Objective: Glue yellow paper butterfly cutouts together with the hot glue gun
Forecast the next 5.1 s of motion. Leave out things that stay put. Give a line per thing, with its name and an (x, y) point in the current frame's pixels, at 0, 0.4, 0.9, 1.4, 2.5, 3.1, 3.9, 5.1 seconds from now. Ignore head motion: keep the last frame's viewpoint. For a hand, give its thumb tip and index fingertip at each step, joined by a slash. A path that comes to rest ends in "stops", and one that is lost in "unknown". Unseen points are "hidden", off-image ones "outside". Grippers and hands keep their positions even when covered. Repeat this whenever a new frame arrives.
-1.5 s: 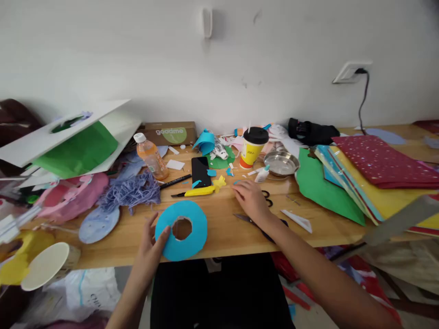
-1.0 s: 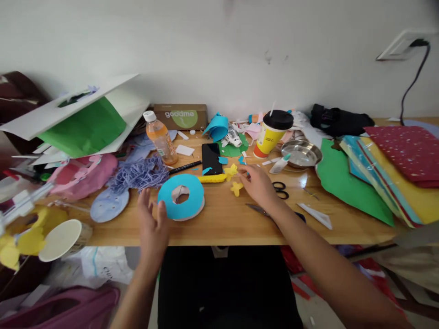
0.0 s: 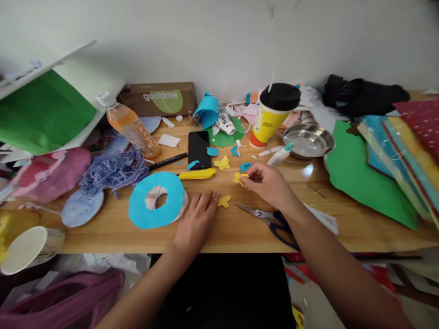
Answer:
yellow paper butterfly: (224, 201) (224, 201) (211, 209) hidden hidden hidden hidden hidden
yellow paper butterfly: (239, 177) (230, 200) (230, 200) (230, 200) (224, 202) (221, 207) stops
left hand: (207, 210)/(222, 195) (211, 219)/(224, 205) (209, 220)/(220, 207) (208, 222)/(221, 211) (207, 222)/(222, 205) (207, 222)/(223, 206) (201, 226)/(212, 206) (212, 228)/(225, 212)
right hand: (239, 178)/(249, 178) (233, 193)/(223, 187) (220, 200)/(206, 195) (234, 200)/(229, 200) (231, 216)/(221, 207) (233, 217)/(222, 208) (284, 161)/(296, 155) (259, 238)/(251, 219)

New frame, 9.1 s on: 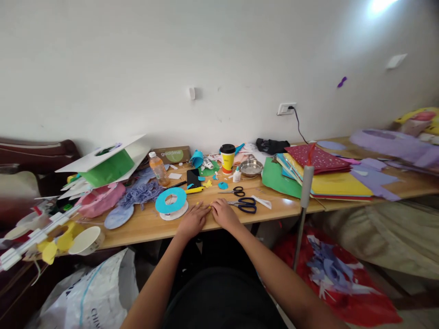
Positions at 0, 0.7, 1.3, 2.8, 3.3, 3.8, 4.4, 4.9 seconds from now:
white hot glue gun: hidden hidden (333, 133) hidden hidden hidden (251, 103) (227, 188)

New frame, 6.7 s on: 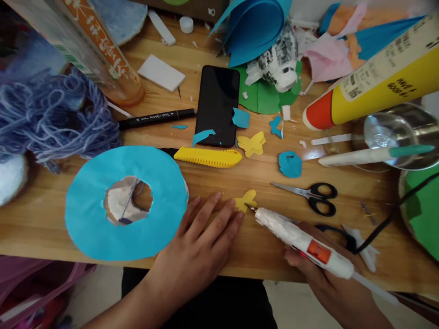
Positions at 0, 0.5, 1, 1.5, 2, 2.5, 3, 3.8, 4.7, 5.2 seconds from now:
yellow paper butterfly: hidden hidden hidden (243, 240) (264, 255) (281, 252) (246, 244) (229, 224) stops
white hot glue gun: (305, 244) (324, 251) (332, 230) (329, 207) stops
left hand: (228, 241)/(242, 216) (225, 242)/(243, 221) (198, 256)/(229, 227) (227, 239)/(227, 229) (247, 257)/(252, 244) (240, 246)/(246, 215) (210, 255)/(230, 238) stops
right hand: (284, 250)/(290, 250) (300, 256)/(297, 258) (320, 240)/(311, 229) (351, 238)/(362, 226) (270, 250)/(263, 246) (295, 249)/(282, 249) (261, 238)/(254, 239) (239, 224)/(248, 206) (238, 222)/(242, 204) (239, 224)/(239, 205)

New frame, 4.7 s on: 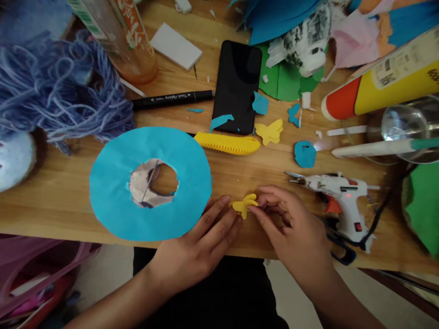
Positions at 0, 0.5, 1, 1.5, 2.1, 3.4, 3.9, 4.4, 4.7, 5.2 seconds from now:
yellow paper butterfly: (270, 133) (270, 133) (270, 133) (270, 133) (270, 133) (270, 133) (270, 133) (270, 127) (309, 177) (256, 236)
small blue paper butterfly: (294, 114) (294, 114) (294, 114) (294, 114) (294, 114) hidden (266, 131) (280, 167) (289, 192) (308, 243)
left hand: (222, 237)/(241, 223) (222, 236)/(241, 221) (223, 235)/(240, 221) (222, 235)/(240, 221) (215, 235)/(232, 221) (225, 227)/(247, 208) (239, 220)/(246, 193) (220, 215)/(246, 191) (233, 255)/(251, 232) (251, 244)/(256, 223)
right hand: (253, 208)/(257, 190) (255, 209)/(256, 191) (257, 220)/(246, 210) (255, 220)/(246, 212) (370, 181)/(360, 170) (284, 101)/(288, 104) (267, 137)/(259, 121) (284, 123)/(273, 125) (317, 177)/(312, 179) (293, 246)/(289, 234)

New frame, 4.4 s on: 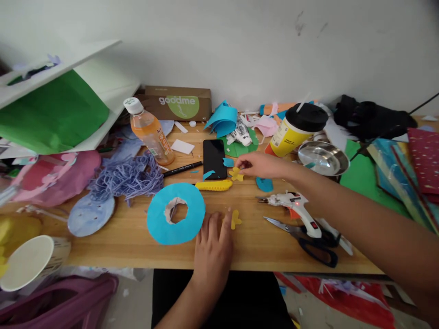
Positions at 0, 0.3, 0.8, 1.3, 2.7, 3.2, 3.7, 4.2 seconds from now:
yellow paper butterfly: (237, 173) (253, 194) (251, 248) (252, 235) (246, 237) stops
yellow paper butterfly: hidden (239, 176) (239, 176) (239, 176) (237, 178) (254, 247) (233, 266) (231, 255)
white hot glue gun: (292, 205) (292, 205) (292, 205) (292, 205) (292, 205) (292, 205) (292, 205) (332, 222)
small blue paper butterfly: (252, 194) (261, 209) (282, 242) (271, 249) (246, 196) stops
left hand: (219, 232)/(229, 210) (228, 252)/(231, 228) (246, 253)/(245, 235) (247, 258)/(252, 242) (249, 272)/(250, 252) (227, 268)/(237, 250) (219, 269)/(232, 260) (228, 262)/(244, 245)
right hand: (242, 170)/(237, 172) (253, 192)/(252, 193) (265, 241)/(263, 235) (266, 248)/(264, 235) (239, 172)/(242, 176) (255, 248)/(258, 238) (292, 224)/(300, 218) (313, 228)/(322, 225)

